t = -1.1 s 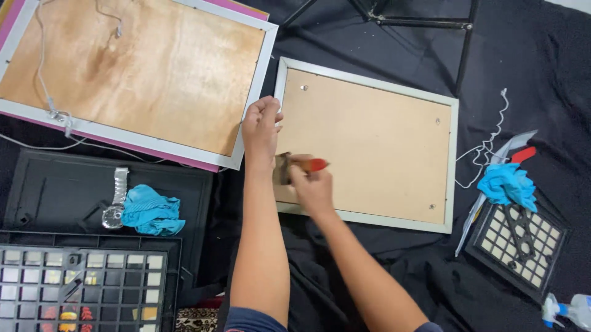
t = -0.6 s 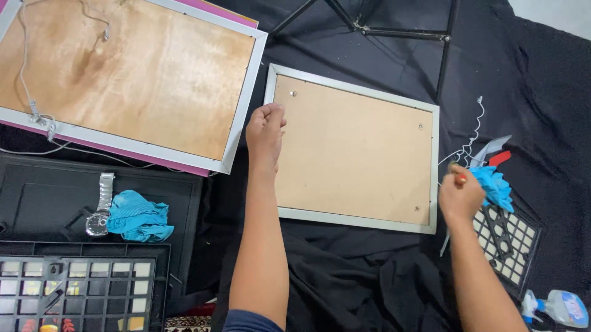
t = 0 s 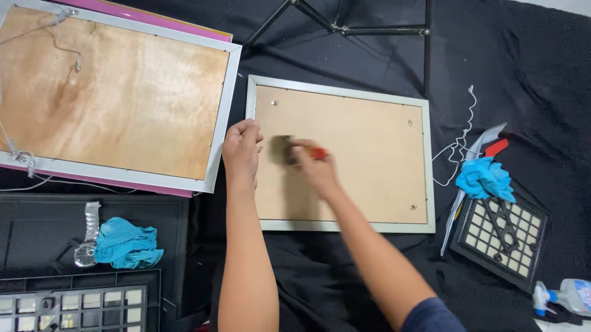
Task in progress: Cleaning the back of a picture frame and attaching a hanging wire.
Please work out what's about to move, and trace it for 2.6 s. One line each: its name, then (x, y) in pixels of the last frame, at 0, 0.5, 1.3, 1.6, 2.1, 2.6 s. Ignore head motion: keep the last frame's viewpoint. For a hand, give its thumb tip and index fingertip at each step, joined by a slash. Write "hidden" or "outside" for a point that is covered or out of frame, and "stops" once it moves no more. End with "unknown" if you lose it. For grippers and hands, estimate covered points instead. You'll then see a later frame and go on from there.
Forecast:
paintbrush with red handle: (299, 151) (419, 147) (416, 115) (398, 111) (298, 127) (411, 209)
left hand: (258, 123)/(255, 123) (286, 124)/(280, 122) (261, 120)/(252, 120) (262, 119)/(257, 119) (259, 122)/(256, 122) (292, 128)/(286, 127)
right hand: (299, 148)/(294, 142) (416, 148)/(414, 142) (414, 114)/(414, 107) (389, 116)/(388, 109) (295, 125)/(291, 119) (409, 209)/(406, 202)

